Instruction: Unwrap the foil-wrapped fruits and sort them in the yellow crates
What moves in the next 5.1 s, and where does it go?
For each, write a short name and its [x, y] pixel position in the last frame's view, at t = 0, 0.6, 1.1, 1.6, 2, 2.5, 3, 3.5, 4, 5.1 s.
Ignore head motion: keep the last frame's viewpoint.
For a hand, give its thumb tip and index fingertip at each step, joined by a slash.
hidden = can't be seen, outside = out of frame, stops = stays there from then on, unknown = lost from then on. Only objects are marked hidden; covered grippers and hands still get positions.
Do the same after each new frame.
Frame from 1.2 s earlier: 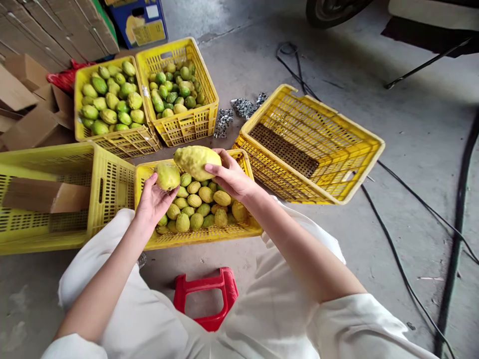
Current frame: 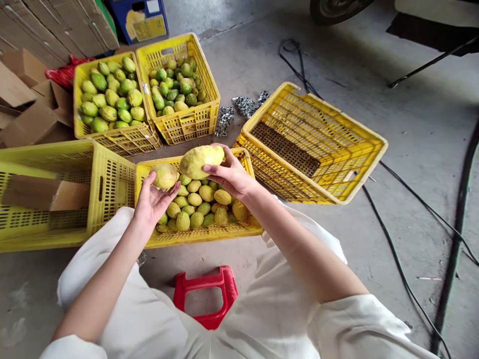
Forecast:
small smooth yellow lemon: [165, 177] [171, 178] [160, 177] [147, 191] [150, 193] [144, 191] [142, 188] [159, 178] [167, 181] [170, 180]
large bumpy yellow lemon: [201, 161] [197, 160] [207, 156] [211, 151] [213, 149] [211, 149] [207, 152] [211, 149] [210, 155] [206, 161]
left hand: [157, 170]/[160, 170] [167, 176]/[164, 170] [147, 167]/[166, 166] [128, 182]/[158, 171] [132, 206]/[153, 174] [123, 198]/[152, 176] [120, 194]/[150, 173] [151, 171]/[161, 167] [162, 172]/[166, 175] [164, 176]/[164, 172]
right hand: [203, 169]/[213, 149] [203, 171]/[201, 149] [207, 169]/[208, 145] [210, 162]/[214, 141] [213, 161]/[216, 139] [212, 159]/[218, 139] [208, 161]/[222, 144] [209, 161]/[217, 145] [207, 162]/[217, 141] [203, 172]/[211, 152]

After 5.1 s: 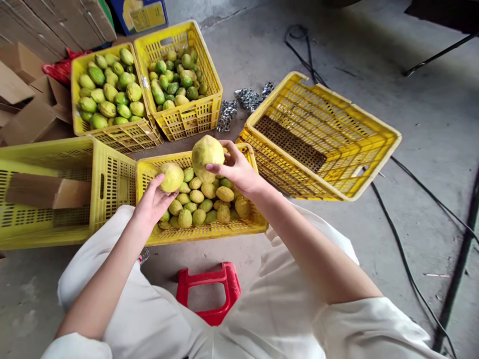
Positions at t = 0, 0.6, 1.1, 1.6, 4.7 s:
small smooth yellow lemon: [171, 177] [167, 176] [170, 176] [171, 177] [135, 193]
left hand: [164, 173]/[164, 170] [161, 170]/[160, 168] [163, 174]/[165, 170] [165, 175]/[163, 170] [123, 191]/[130, 195]
right hand: [205, 169]/[213, 148] [203, 170]/[216, 148] [207, 159]/[204, 155] [206, 164]/[208, 149] [204, 168]/[211, 168]

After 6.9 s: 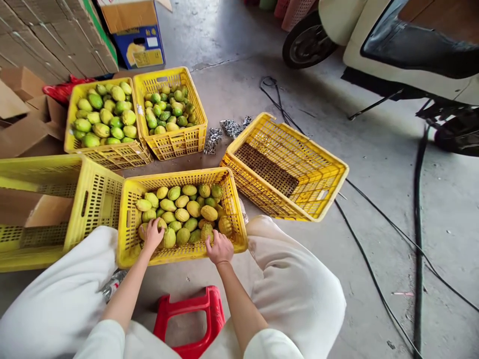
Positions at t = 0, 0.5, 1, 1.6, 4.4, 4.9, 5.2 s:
oblong ridged yellow-green lemon: hidden hidden [157, 219] [134, 219] [80, 185] [81, 183] [90, 184]
left hand: [161, 227]/[160, 219] [162, 232]/[161, 215] [160, 227]/[156, 212] [113, 220]/[137, 204] [62, 188]/[80, 175] [63, 188]/[79, 173] [65, 186]/[91, 177]

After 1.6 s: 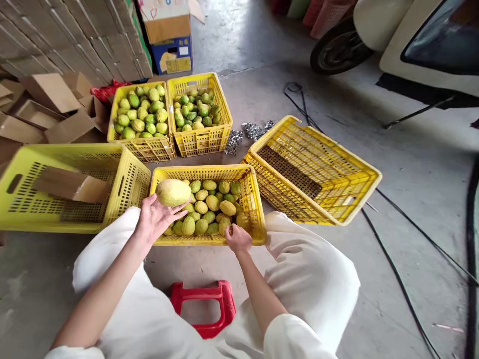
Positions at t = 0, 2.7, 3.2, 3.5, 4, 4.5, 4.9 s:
oblong ridged yellow-green lemon: [173, 192] [133, 159] [134, 158] [139, 161] [155, 168] [182, 175] [191, 167]
plump pale yellow lemon: hidden hidden hidden hidden [200, 194] [221, 173] [227, 168]
left hand: [160, 188]/[174, 183] [121, 160]/[132, 152] [121, 161]/[132, 150] [121, 160]/[137, 157] [139, 165]/[156, 163] [173, 175]/[178, 169] [180, 161]/[188, 161]

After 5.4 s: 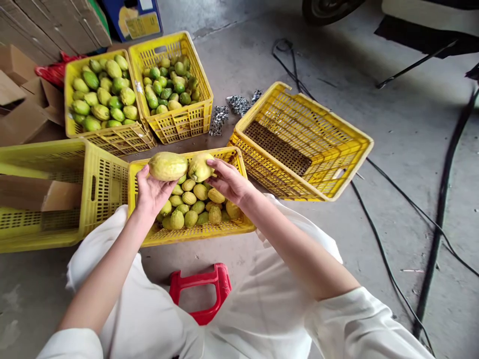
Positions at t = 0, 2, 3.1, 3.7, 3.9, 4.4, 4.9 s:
oblong ridged yellow-green lemon: [168, 167] [172, 168] [175, 171] [173, 174] [176, 173] [173, 171] [172, 168]
plump pale yellow lemon: [201, 167] [200, 166] [199, 163] [196, 163] [202, 165] [198, 162] [198, 157]
left hand: [148, 160]/[158, 159] [162, 165]/[161, 168] [171, 173]/[170, 172] [172, 173]/[171, 171] [173, 175]/[173, 172] [167, 172]/[166, 172] [165, 171]/[163, 171]
right hand: [204, 159]/[208, 159] [200, 162]/[204, 162] [197, 163]/[206, 157] [195, 165]/[198, 155] [190, 170]/[200, 159] [195, 163]/[198, 159] [194, 162]/[203, 156]

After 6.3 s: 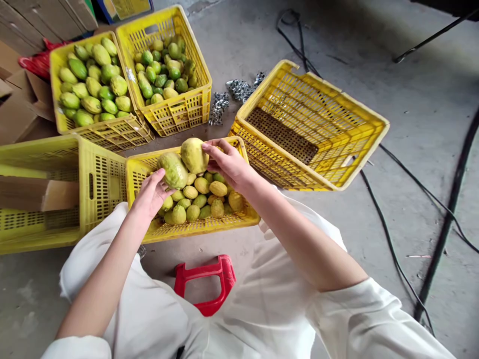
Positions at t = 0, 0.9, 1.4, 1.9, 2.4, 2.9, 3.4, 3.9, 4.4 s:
right hand: [196, 144]/[204, 147] [197, 145]/[196, 145] [193, 154]/[203, 147] [198, 145]/[198, 147] [191, 154]/[203, 149] [195, 154]/[199, 143] [190, 163]/[199, 148] [194, 155]/[204, 148] [199, 149]/[196, 145]

